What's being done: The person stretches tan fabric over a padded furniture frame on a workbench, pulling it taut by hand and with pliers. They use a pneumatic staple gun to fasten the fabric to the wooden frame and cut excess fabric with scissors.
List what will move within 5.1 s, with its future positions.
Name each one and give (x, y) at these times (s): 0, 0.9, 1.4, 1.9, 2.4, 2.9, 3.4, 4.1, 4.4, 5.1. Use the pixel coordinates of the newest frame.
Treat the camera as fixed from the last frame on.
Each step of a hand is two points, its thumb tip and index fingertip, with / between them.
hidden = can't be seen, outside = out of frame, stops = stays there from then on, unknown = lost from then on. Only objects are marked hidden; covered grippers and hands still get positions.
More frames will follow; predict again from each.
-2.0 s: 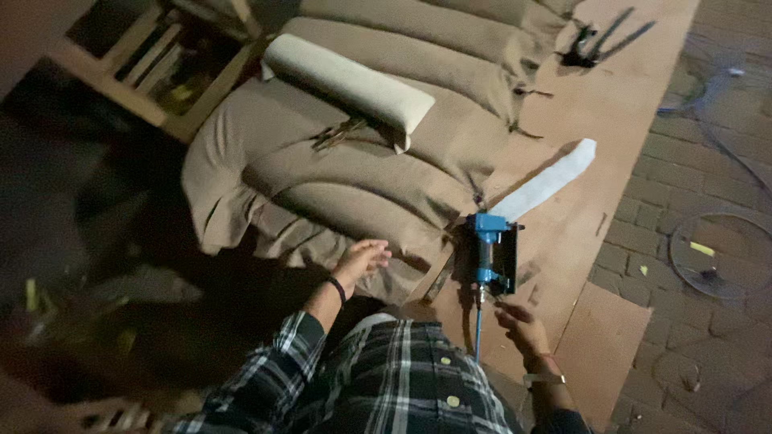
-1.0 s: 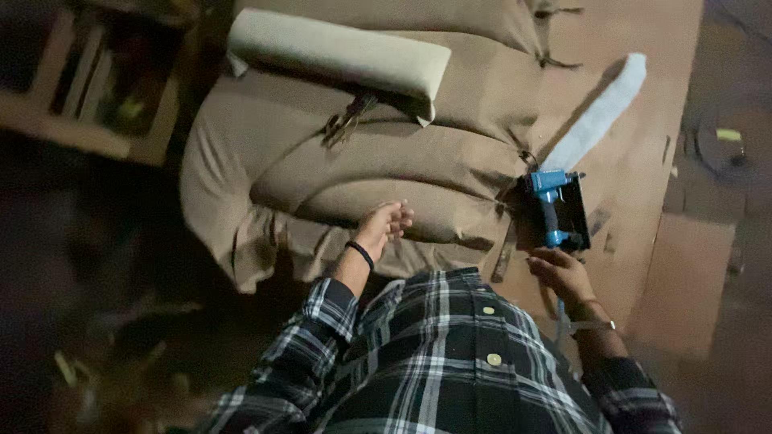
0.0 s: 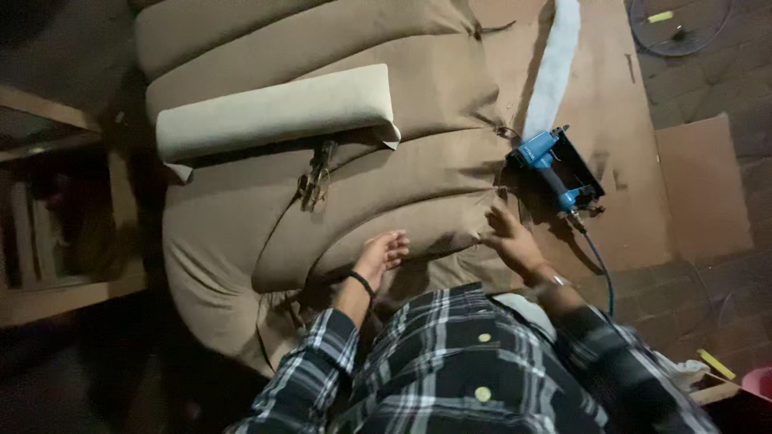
left hand: (393, 231)/(405, 232) (393, 212)/(397, 212) (460, 173)/(445, 145) (459, 149)/(453, 120) (457, 163)/(451, 133) (430, 145)/(399, 121) (432, 138)/(405, 115) (437, 80)/(413, 54) stops
right hand: (479, 233)/(485, 200) (465, 220)/(469, 188) (461, 225)/(465, 187) (473, 155)/(464, 130) (465, 163)/(454, 140) (456, 153)/(452, 144) (461, 160)/(449, 148) (452, 34)/(442, 26) (460, 36)/(440, 36) (458, 36)/(441, 34)

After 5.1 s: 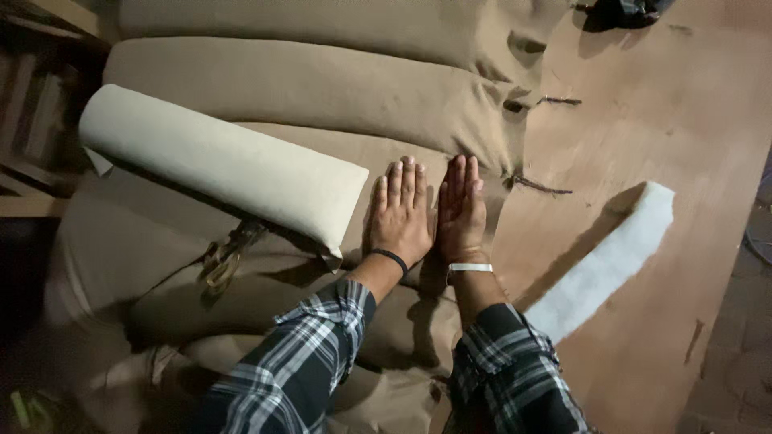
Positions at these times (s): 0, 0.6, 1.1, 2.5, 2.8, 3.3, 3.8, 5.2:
left hand: (433, 211)/(419, 164) (407, 203)/(399, 159) (411, 204)/(402, 158) (409, 208)/(406, 162) (418, 206)/(413, 160) (417, 203)/(413, 157) (395, 317)/(398, 264) outside
right hand: (482, 177)/(471, 154) (473, 181)/(475, 154) (480, 193)/(475, 160) (478, 188)/(482, 160) (469, 181)/(478, 153) (427, 214)/(445, 187) (483, 423)/(488, 404) outside

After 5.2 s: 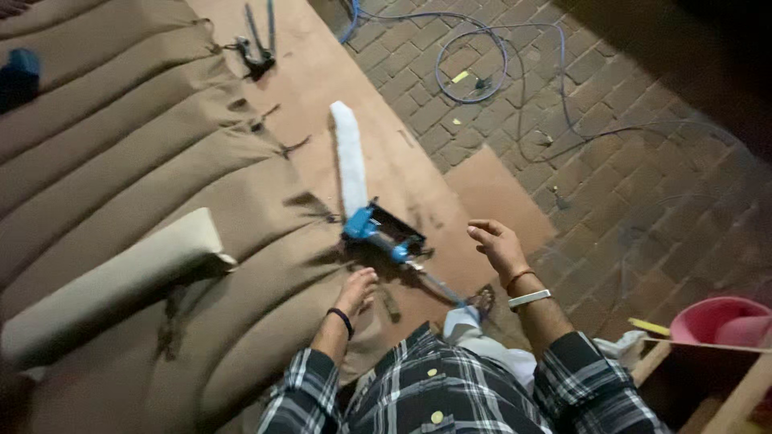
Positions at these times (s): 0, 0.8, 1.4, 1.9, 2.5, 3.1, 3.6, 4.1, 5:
blue pneumatic staple gun: (382, 236) (395, 229) (503, 185) (548, 81) outside outside outside outside outside
left hand: (379, 270)/(379, 264) (422, 213)/(430, 228) (534, 170)/(539, 185) (591, 92)/(578, 110) (432, 51)/(421, 64) (336, 84)/(342, 93) (259, 95)/(256, 108) (201, 90)/(162, 83) (205, 95)/(167, 91)
right hand: (470, 227)/(467, 223) (563, 206)/(553, 205) (606, 112)/(594, 121) (574, 81)/(565, 87) outside outside outside (239, 56)/(227, 36) (271, 59)/(278, 49)

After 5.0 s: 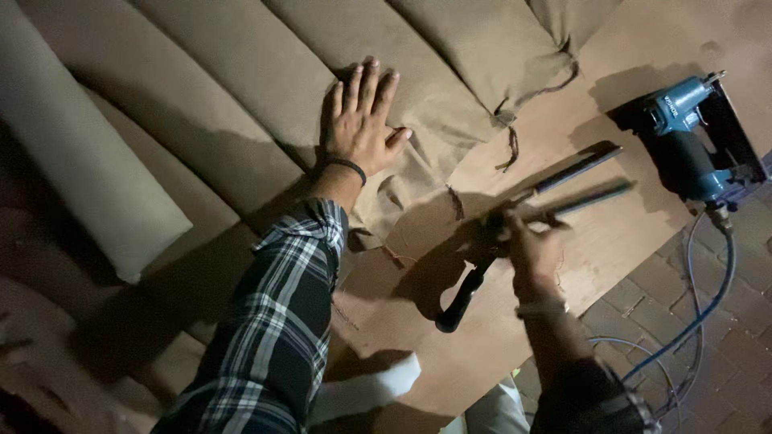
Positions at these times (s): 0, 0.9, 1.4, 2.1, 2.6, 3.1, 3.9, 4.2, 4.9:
long-handled pincer pliers: (552, 199) (538, 162) (582, 116) stops
black-handled staple remover: (464, 293) (464, 293) (464, 293) (481, 271) (502, 205) (483, 201) (484, 208) stops
right hand: (508, 214)/(538, 210) (531, 174)/(550, 134) (461, 242)/(484, 218) (479, 280)/(491, 269) (505, 232)/(504, 193) (495, 212)/(494, 207) (494, 220)/(494, 212) (488, 218)/(477, 199) (498, 230)/(496, 215)

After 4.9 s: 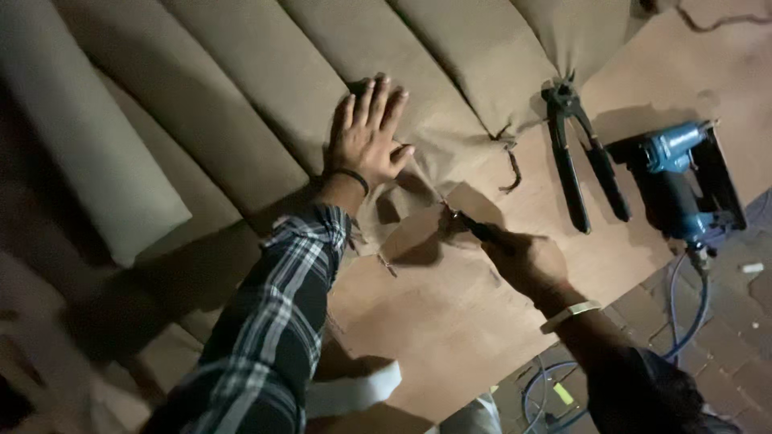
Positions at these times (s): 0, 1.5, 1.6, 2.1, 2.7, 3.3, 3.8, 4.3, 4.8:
long-handled pincer pliers: (579, 147) (579, 147) (579, 147) (579, 147) (579, 147) (574, 132) (474, 289) (430, 274) (437, 267)
black-handled staple remover: (479, 230) (475, 213) (472, 211) (474, 216) (482, 225) (542, 235) stops
right hand: (490, 249)/(490, 234) (491, 222)/(481, 206) (486, 224)/(477, 204) (475, 221)/(472, 205) (488, 248)/(492, 223) (572, 187)/(610, 159) (468, 325)/(458, 289) (449, 277)/(407, 265) (421, 303)/(419, 303)

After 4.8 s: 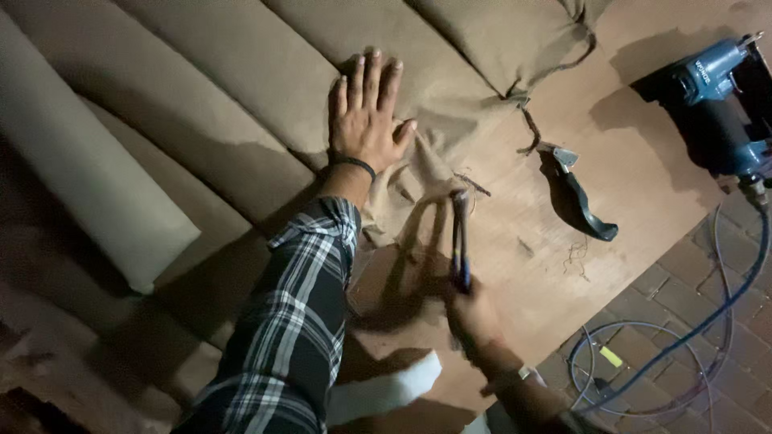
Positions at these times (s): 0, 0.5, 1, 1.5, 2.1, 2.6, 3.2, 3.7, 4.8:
long-handled pincer pliers: (461, 247) (451, 245) (453, 251) (582, 143) (633, 28) stops
left hand: (412, 122)/(393, 58) (412, 123)/(394, 58) (411, 123)/(394, 60) (413, 124)/(394, 59) (401, 122)/(395, 80) (410, 144)/(417, 129) (415, 149)/(418, 137) (417, 154)/(417, 139) (419, 154)/(419, 148)
right hand: (449, 286)/(447, 287) (466, 243)/(420, 240) (442, 263)/(427, 265) (553, 203)/(570, 193) (447, 172)/(475, 149) (462, 183)/(454, 189) (478, 214)/(480, 218) (448, 151)/(435, 163) (430, 194)/(428, 188)

